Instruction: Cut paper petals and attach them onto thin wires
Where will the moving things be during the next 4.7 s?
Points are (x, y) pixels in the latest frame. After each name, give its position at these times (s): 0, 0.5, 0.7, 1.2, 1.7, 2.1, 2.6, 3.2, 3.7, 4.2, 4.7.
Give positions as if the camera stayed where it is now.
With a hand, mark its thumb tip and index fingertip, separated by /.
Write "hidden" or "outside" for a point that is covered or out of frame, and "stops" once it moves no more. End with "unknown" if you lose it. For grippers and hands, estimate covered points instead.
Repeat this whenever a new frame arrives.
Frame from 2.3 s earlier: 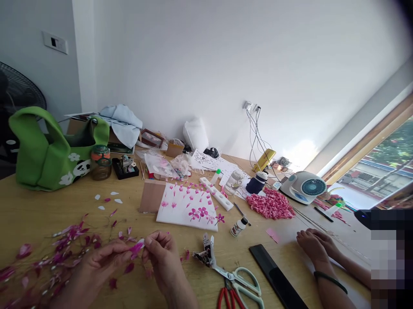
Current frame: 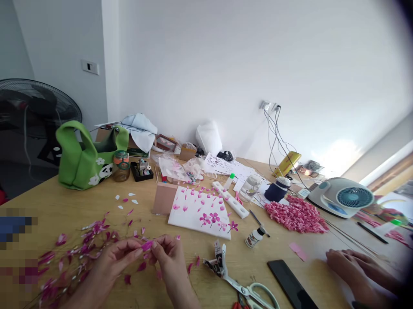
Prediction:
pink and white paper petal: (147, 245) (162, 236) (166, 233) (165, 233) (165, 234) (164, 235) (164, 238) stops
left hand: (143, 248)/(144, 252) (158, 241)/(152, 243) (164, 238)/(162, 239) (163, 236)/(161, 242) (163, 238)/(159, 238) (163, 240)/(163, 240) (164, 240)/(163, 243) (162, 238)/(162, 245) (161, 240)/(162, 241) (157, 244)/(163, 241) (159, 246)/(162, 244)
right hand: (152, 241)/(153, 250) (168, 228)/(166, 239) (174, 225)/(170, 235) (172, 227)/(170, 238) (172, 227)/(170, 238) (170, 228)/(169, 238) (164, 231)/(166, 240) (167, 229)/(165, 239) (163, 232)/(165, 242) (164, 232)/(166, 245) (164, 232)/(167, 247)

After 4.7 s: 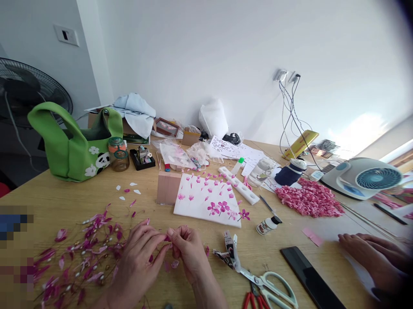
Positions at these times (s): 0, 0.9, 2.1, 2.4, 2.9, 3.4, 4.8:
left hand: (164, 242)/(167, 240) (161, 235)/(162, 238) (162, 233)/(165, 241) (164, 235)/(165, 243) (162, 233)/(162, 243) (161, 232)/(160, 242) (168, 236)/(171, 237)
right hand: (169, 228)/(174, 242) (165, 230)/(168, 235) (166, 228)/(167, 227) (168, 228)/(169, 222) (168, 228)/(170, 230) (173, 227)/(173, 230) (167, 231)/(174, 227)

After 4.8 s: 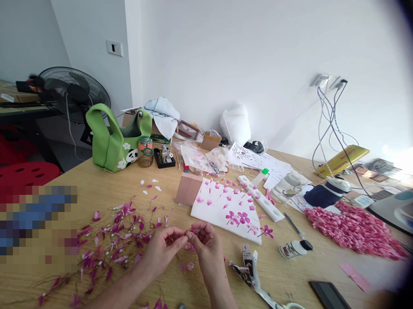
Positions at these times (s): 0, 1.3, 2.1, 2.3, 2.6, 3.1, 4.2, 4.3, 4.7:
left hand: (187, 236)/(189, 238) (186, 235)/(180, 245) (183, 235)/(183, 244) (181, 235)/(182, 243) (181, 241)/(189, 242) (182, 237)/(185, 238) (181, 231)/(180, 243) stops
right hand: (188, 231)/(193, 229) (185, 232)/(186, 240) (187, 230)/(186, 236) (196, 224)/(189, 240) (188, 232)/(189, 244) (188, 232)/(188, 241) stops

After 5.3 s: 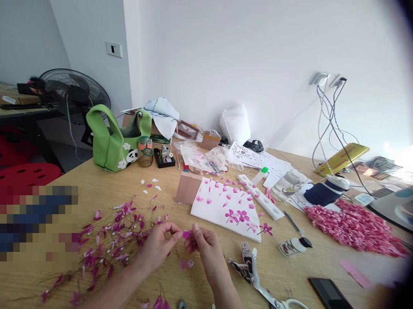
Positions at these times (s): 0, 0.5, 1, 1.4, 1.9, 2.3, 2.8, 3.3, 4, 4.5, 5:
pink and white paper petal: (187, 234) (185, 232) (186, 233) (184, 234) (183, 234) (183, 234) (186, 233) (188, 244) (187, 232) (184, 235) (182, 234)
left hand: (184, 230)/(181, 239) (185, 230)/(181, 239) (185, 230)/(181, 239) (184, 230)/(179, 239) (179, 224)/(181, 235) (184, 229)/(181, 241) (185, 231)/(182, 239) (183, 241)/(189, 246) (186, 231)/(187, 232) (187, 233)/(182, 240) (186, 232)/(181, 238)
right hand: (193, 224)/(186, 243) (184, 234)/(184, 237) (184, 231)/(185, 239) (187, 229)/(185, 239) (186, 231)/(185, 239) (186, 230)/(185, 239) (196, 222)/(187, 237) (188, 231)/(191, 243) (189, 227)/(189, 237) (185, 230)/(186, 240) (185, 230)/(187, 238)

